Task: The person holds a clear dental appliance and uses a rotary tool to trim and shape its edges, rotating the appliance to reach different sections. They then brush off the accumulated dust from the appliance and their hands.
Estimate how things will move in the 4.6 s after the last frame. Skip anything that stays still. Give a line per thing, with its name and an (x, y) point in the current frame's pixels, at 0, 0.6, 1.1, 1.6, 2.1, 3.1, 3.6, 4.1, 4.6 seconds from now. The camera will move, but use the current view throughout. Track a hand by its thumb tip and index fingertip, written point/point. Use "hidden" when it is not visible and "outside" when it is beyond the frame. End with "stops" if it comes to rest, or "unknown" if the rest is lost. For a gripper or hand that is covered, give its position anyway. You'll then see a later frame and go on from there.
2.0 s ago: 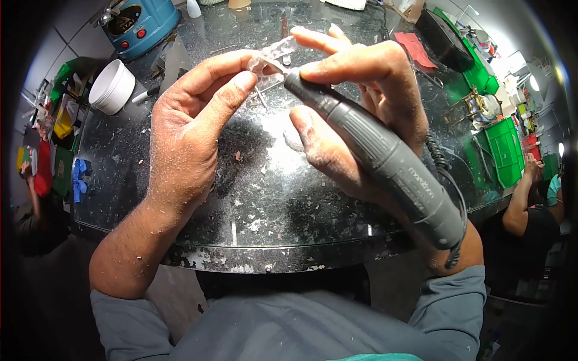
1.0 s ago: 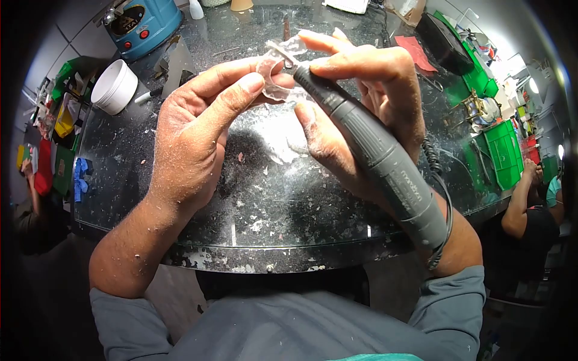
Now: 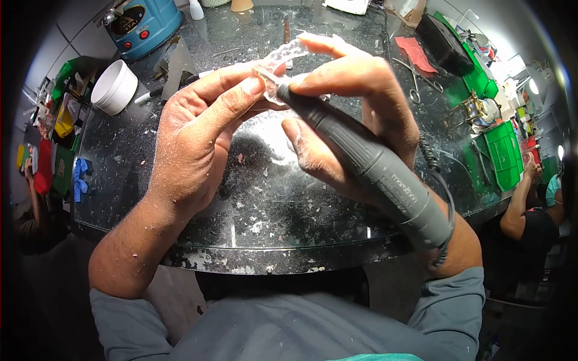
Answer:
clear dental aligner: (278, 63) (289, 84) (287, 86) (278, 83) (271, 79) (276, 80) (276, 80) (273, 68) (276, 70)
gray corded rotary tool: (372, 161) (403, 144) (404, 135) (377, 147) (372, 152) (368, 160) (373, 160) (382, 163) (378, 164)
left hand: (247, 82)/(271, 65) (249, 82)/(275, 71) (253, 88)/(283, 71) (243, 80)/(271, 64) (240, 78)/(268, 59) (249, 81)/(272, 58) (250, 82)/(268, 57) (258, 93)/(264, 54) (255, 91)/(262, 53)
right hand: (299, 119)/(306, 82) (330, 68)/(352, 33) (328, 75)/(330, 44) (304, 108)/(316, 69) (294, 112)/(312, 67) (299, 114)/(313, 75) (306, 113)/(314, 74) (297, 122)/(326, 73) (298, 126)/(316, 81)

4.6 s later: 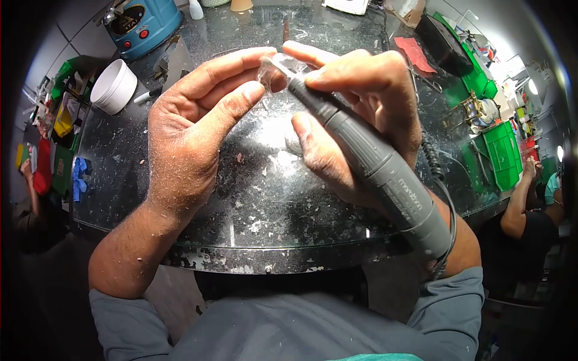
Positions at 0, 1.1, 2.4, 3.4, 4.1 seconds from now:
clear dental aligner: (275, 69) (271, 80) (276, 71) (293, 63) (273, 73)
gray corded rotary tool: (377, 162) (367, 161) (377, 168) (422, 141) (381, 145)
left hand: (254, 89)/(262, 52) (242, 79)/(267, 56) (250, 87)/(249, 41) (253, 85)/(275, 66) (242, 83)/(266, 60)
right hand: (297, 125)/(315, 79) (288, 123)/(310, 79) (304, 124)/(318, 76) (345, 75)/(331, 30) (304, 107)/(317, 65)

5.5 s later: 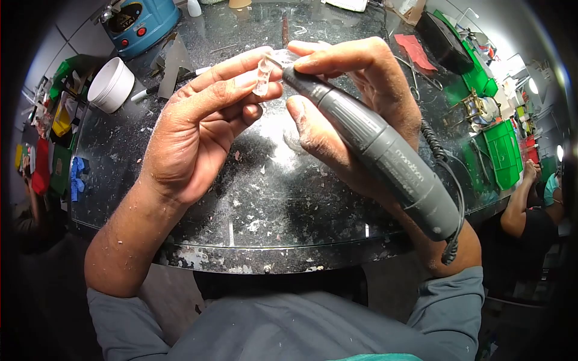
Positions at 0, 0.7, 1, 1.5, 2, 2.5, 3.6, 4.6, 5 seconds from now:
clear dental aligner: (269, 69) (270, 69) (269, 69) (270, 70) (271, 73) (272, 72) (276, 65) (274, 75) (270, 82)
gray corded rotary tool: (379, 146) (382, 154) (383, 154) (379, 151) (377, 155) (378, 154) (385, 159) (388, 148) (381, 152)
left hand: (239, 75)/(261, 55) (239, 77)/(263, 56) (241, 77)/(263, 56) (240, 77)/(264, 56) (242, 77)/(262, 53) (248, 79)/(266, 49) (249, 86)/(250, 37) (255, 99)/(263, 36) (255, 100)/(267, 40)
right hand: (298, 116)/(308, 65) (302, 116)/(305, 76) (302, 118)/(309, 72) (301, 116)/(308, 68) (289, 122)/(306, 75) (295, 114)/(320, 68) (308, 120)/(317, 72) (302, 82)/(331, 57) (298, 89)/(326, 63)

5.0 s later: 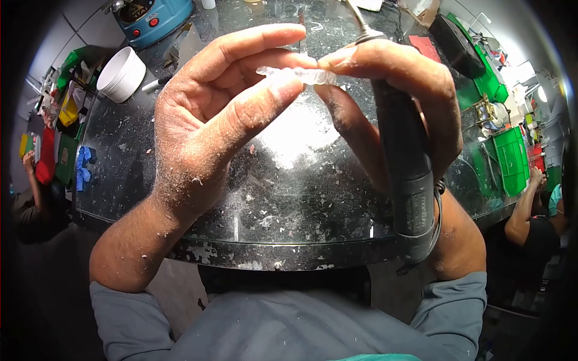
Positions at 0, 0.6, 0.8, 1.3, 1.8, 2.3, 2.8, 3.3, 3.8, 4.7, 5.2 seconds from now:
clear dental aligner: (297, 75) (293, 69) (281, 79) (274, 84) (269, 85) (262, 84) stops
gray corded rotary tool: (406, 152) (411, 152) (428, 137) (440, 152) (374, 178) (374, 181) (375, 180) (366, 181) (361, 183) (361, 187) (360, 188)
left hand: (282, 92)/(293, 33) (277, 88)/(287, 36) (302, 110)/(300, 38) (296, 85)/(302, 64) (285, 94)/(291, 65) (274, 86)/(290, 59) (267, 85)/(286, 57) (270, 90)/(285, 62) (266, 93)/(284, 66) (267, 78)/(280, 54) (267, 86)/(277, 60)
right hand: (323, 84)/(358, 60) (324, 86)/(354, 52) (329, 90)/(348, 33) (364, 88)/(348, 31) (291, 128)/(316, 89) (296, 149)/(317, 102) (290, 150)/(325, 93) (292, 155)/(298, 116) (286, 155)/(289, 117) (284, 159)/(306, 110) (288, 151)/(301, 112)

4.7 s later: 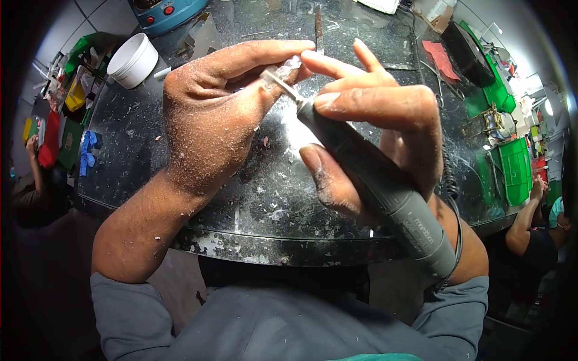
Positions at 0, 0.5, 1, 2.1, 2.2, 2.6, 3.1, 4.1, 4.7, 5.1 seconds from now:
clear dental aligner: (284, 72) (285, 74) (285, 76) (285, 78) (283, 78) (283, 78) (286, 83) (284, 84) (279, 80) (295, 84)
gray corded rotary tool: (381, 182) (380, 184) (380, 185) (384, 188) (385, 193) (385, 193) (378, 185) (391, 183) (397, 188) (421, 158)
left hand: (291, 70)/(305, 47) (290, 78)/(301, 53) (292, 77)/(296, 55) (288, 80)/(294, 59) (288, 77)/(292, 57) (286, 80)/(293, 59) (301, 85)/(304, 67) (299, 87)/(306, 63) (288, 78)/(305, 54) (291, 84)/(303, 50)
right hand: (304, 152)/(336, 103) (308, 144)/(332, 103) (307, 150)/(331, 104) (312, 150)/(332, 109) (309, 151)/(327, 112) (309, 152)/(328, 108) (311, 139)/(333, 101) (323, 138)/(357, 93) (323, 146)/(335, 128) (332, 104)/(370, 53)

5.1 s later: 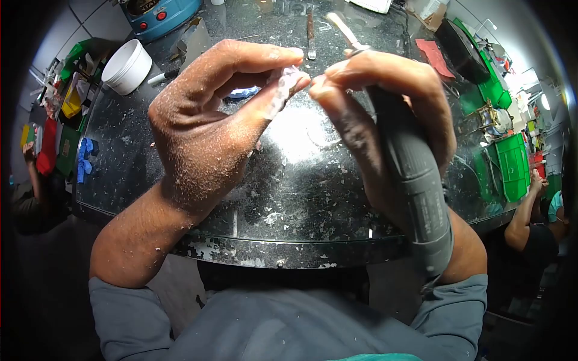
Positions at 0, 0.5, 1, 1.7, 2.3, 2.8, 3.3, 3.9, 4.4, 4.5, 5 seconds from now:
clear dental aligner: (284, 88) (324, 71) (322, 72) (317, 66) (317, 76) (311, 69) (310, 60) (315, 56) (320, 56) (320, 57) (308, 75)
gray corded rotary tool: (411, 161) (437, 152) (446, 150) (433, 157) (419, 163) (412, 172) (411, 179) (411, 179) (417, 176) (417, 175) (414, 179)
left hand: (280, 88)/(291, 54) (305, 99)/(307, 63) (303, 92)/(309, 56) (299, 88)/(306, 62) (300, 94)/(305, 56) (289, 95)/(293, 70) (283, 95)/(289, 60) (283, 94)/(289, 57) (286, 90)/(292, 56) (287, 86)/(292, 54) (287, 85)/(293, 55)
right hand: (320, 108)/(356, 55) (342, 78)/(380, 21) (355, 77)/(377, 19) (372, 102)/(421, 55) (324, 129)/(378, 56) (326, 137)/(366, 99) (321, 127)/(355, 94) (328, 126)/(367, 89) (335, 134)/(367, 78) (339, 133)/(372, 78) (337, 130)/(364, 83)

